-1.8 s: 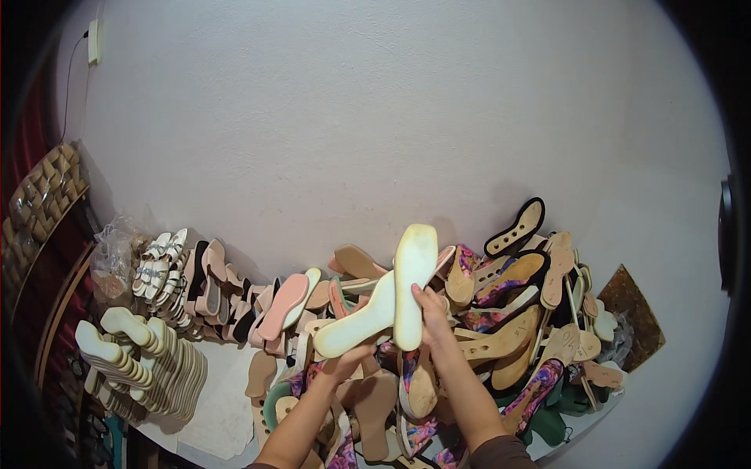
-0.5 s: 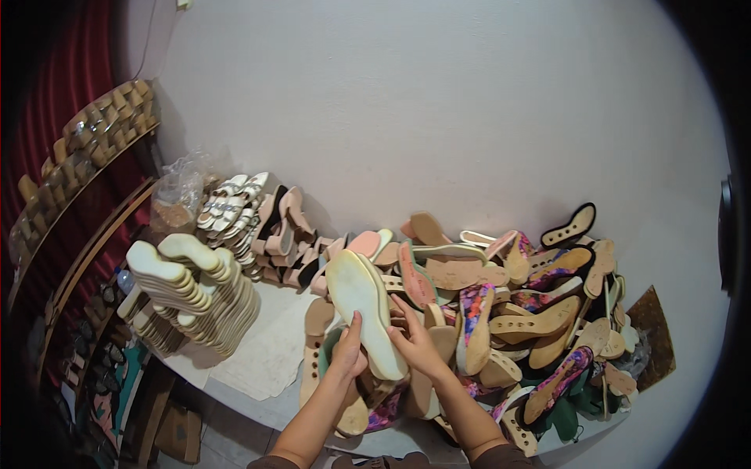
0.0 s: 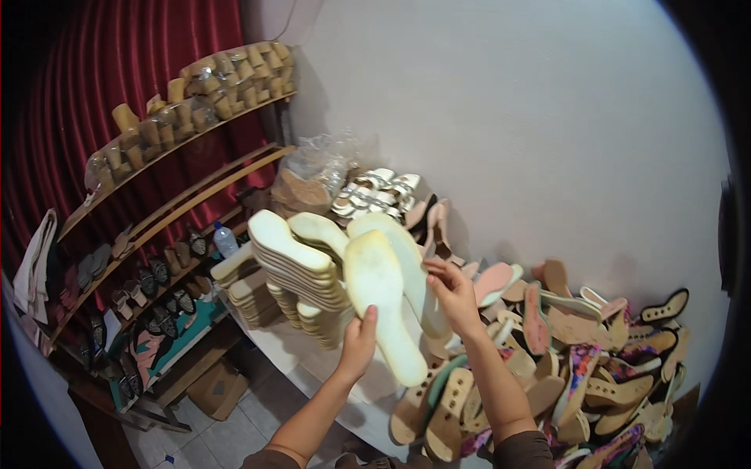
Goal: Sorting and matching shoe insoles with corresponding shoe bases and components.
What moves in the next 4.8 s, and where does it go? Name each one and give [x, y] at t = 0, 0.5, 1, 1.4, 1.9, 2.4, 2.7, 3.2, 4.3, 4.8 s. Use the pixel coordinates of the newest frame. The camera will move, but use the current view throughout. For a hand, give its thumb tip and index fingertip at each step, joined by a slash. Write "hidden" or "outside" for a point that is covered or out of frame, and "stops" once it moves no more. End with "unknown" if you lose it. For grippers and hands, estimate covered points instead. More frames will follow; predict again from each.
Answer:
cream insole: [383, 305] [266, 311] [273, 311] [256, 243] [288, 234] stops
cream insole: [405, 267] [329, 231] [328, 234] stops
cream insole: [572, 303] [572, 303] [572, 303] [572, 303] [572, 303] [572, 303] [572, 303] [572, 303] [567, 304] [580, 290]
left hand: [370, 310]/[384, 315] [248, 313]/[261, 308] [253, 313]/[267, 308] [249, 249]/[263, 246] [242, 246]/[248, 240] [247, 253]/[255, 250] [255, 264]/[260, 255] [411, 318]/[412, 298] [555, 332]/[555, 325] [562, 306]/[559, 293]
right hand: [429, 278]/[425, 262] [346, 224]/[340, 217] [345, 225]/[343, 220] [282, 278]/[288, 238] [302, 255]/[311, 232] [301, 259]/[312, 235] [329, 250]/[338, 235] [448, 292]/[447, 285] [589, 318]/[594, 309] [608, 286]/[606, 275]

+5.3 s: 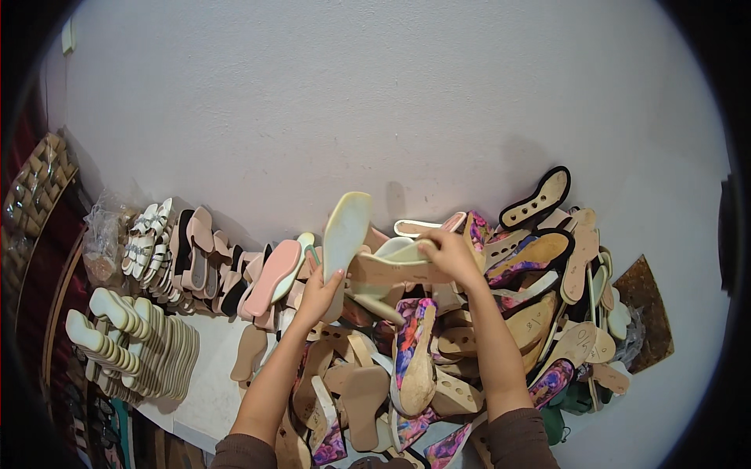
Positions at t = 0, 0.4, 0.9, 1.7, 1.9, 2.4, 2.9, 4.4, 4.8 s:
cream insole: [344, 246] [314, 261] [292, 307] [96, 351] [76, 381] [82, 383] [81, 382] [74, 331] [78, 333]
cream insole: [397, 272] [388, 219] [320, 279] [118, 305] [99, 282] [103, 302] stops
left hand: [340, 270]/[341, 264] [311, 270]/[327, 270] [314, 306]/[319, 296] [135, 359]/[127, 345] [109, 385]/[99, 374] [108, 390]/[99, 383] [104, 388]/[97, 381] [80, 361]/[79, 347] [83, 361]/[83, 346]
right hand: [419, 252]/[419, 244] [445, 243]/[445, 236] [352, 338]/[354, 307] [149, 351]/[146, 316] [122, 317]/[125, 292] [126, 318]/[122, 296] [125, 316]/[126, 295] [99, 344]/[91, 325] [99, 349]/[94, 325]

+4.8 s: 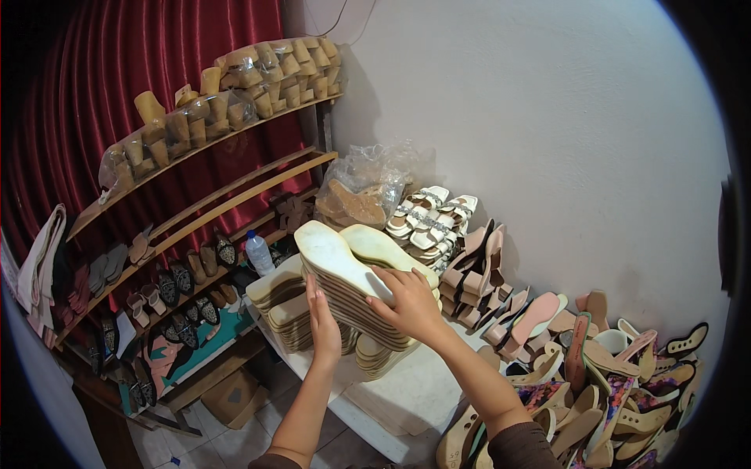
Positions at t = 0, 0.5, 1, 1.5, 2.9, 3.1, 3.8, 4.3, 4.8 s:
cream insole: [610, 361] [610, 361] [610, 361] [610, 361] [607, 359] [600, 361] [590, 338] [510, 294] [393, 246]
green and pink sole: [576, 353] [576, 353] [576, 353] [576, 353] [553, 343] [569, 350] [575, 374] stops
right hand: [371, 299]/[377, 269] [388, 292]/[390, 269] [429, 299]/[431, 283] [537, 376]/[534, 372] [620, 384]/[626, 369] [610, 381]/[617, 364] [619, 353]/[618, 339] [539, 342]/[549, 315] [423, 276]/[426, 259]

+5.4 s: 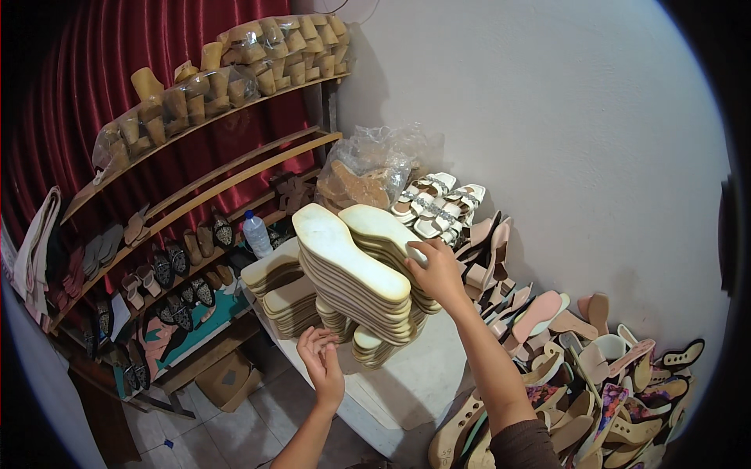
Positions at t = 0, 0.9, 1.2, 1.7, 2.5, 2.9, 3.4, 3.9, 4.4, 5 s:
cream insole: hidden hidden hidden hidden hidden hidden [625, 427] [656, 433] hidden hidden
left hand: [330, 345]/[311, 326] [397, 391]/[388, 373] [489, 421]/[497, 405] [566, 463]/[574, 452] [627, 437]/[636, 426] [619, 445]/[626, 436] [620, 445]/[624, 432] [647, 451]/[649, 437] unknown
right hand: [410, 262]/[413, 245] [487, 341]/[485, 332] [525, 407]/[524, 398] [569, 466]/[570, 459] [660, 413]/[669, 400] unknown

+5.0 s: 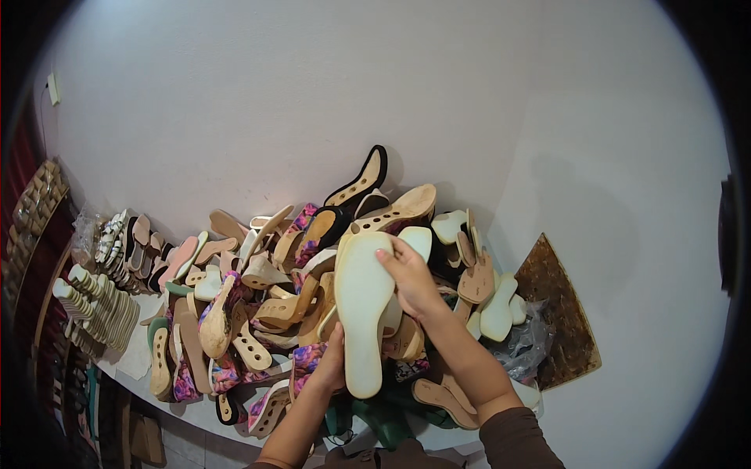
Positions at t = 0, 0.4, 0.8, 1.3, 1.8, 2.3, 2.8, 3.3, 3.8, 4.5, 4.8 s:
cream insole: [333, 309] [340, 310] [321, 304] [311, 304] [306, 310] [313, 291] [320, 272] hidden hidden hidden hidden
cream insole: [364, 307] [371, 297] [386, 277] [347, 298] [341, 299] [356, 298] [366, 282] [342, 301] [361, 314] [360, 333] [398, 359]
cream insole: [415, 244] [415, 244] [415, 244] [415, 244] [417, 255] [315, 310] [328, 309] [335, 300] [358, 312] [329, 344] [366, 364]
cream insole with tan underside: [499, 307] [499, 307] [499, 307] [499, 307] [499, 307] [499, 307] [499, 307] [499, 307] [500, 302] [452, 340] [439, 389]
left hand: [340, 320]/[371, 319] [357, 346]/[370, 328] [338, 328]/[342, 309] [347, 337]/[340, 321] [340, 330]/[335, 314] [298, 319]/[319, 311] [326, 334]/[332, 312] [334, 327]/[331, 310] [367, 337]/[364, 320] [363, 356]/[362, 339] [391, 390]/[389, 366]
right hand: [380, 249]/[375, 236] [383, 273]/[396, 250] [395, 269]/[396, 253] [358, 284]/[372, 257] [420, 255]/[424, 249] [328, 302]/[342, 277] [357, 299]/[373, 267] [338, 314]/[344, 286] [484, 333]/[477, 316] [486, 278]/[478, 268] [444, 344]/[430, 339]

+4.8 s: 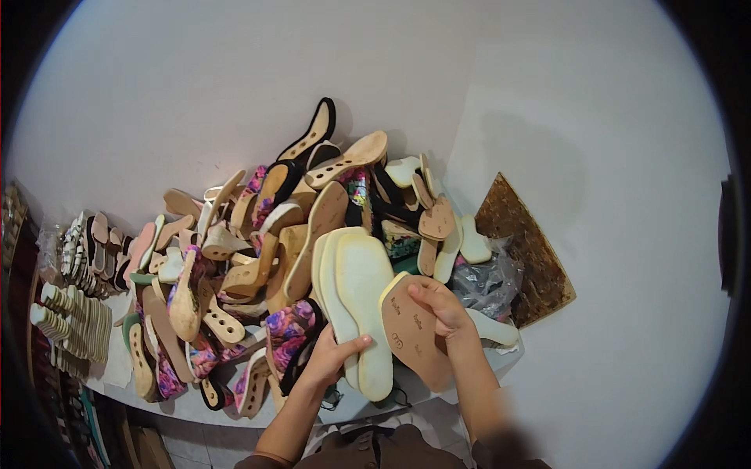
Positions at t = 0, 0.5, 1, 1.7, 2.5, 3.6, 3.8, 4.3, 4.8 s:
cream insole: [368, 305] [420, 287] [425, 306] [436, 308] [417, 287] [462, 296] [462, 300] [439, 300] [418, 301]
cream insole: [336, 305] [400, 273] [404, 291] [422, 297] [401, 276] [455, 282] [453, 286] [426, 281] [399, 284]
cream insole with tan underside: [415, 328] [505, 289] [504, 276] [488, 283] [498, 272] stops
cream insole: [493, 329] [493, 329] [493, 329] hidden hidden [483, 379] [480, 379] [518, 327] [482, 279]
left hand: [367, 338]/[361, 314] [428, 318]/[423, 309] [408, 325]/[428, 322] [454, 326]/[447, 320] [419, 299]/[429, 291] [474, 322]/[462, 312] [470, 323]/[465, 315] [420, 316]/[451, 315] [401, 314]/[432, 314]
right hand: [413, 282]/[397, 280] [494, 251]/[483, 256] [489, 237]/[487, 235] [484, 235]/[477, 233] [464, 226]/[471, 208] [501, 375]/[498, 370] [496, 375]/[493, 371] [527, 316]/[521, 307] [479, 257]/[483, 246]

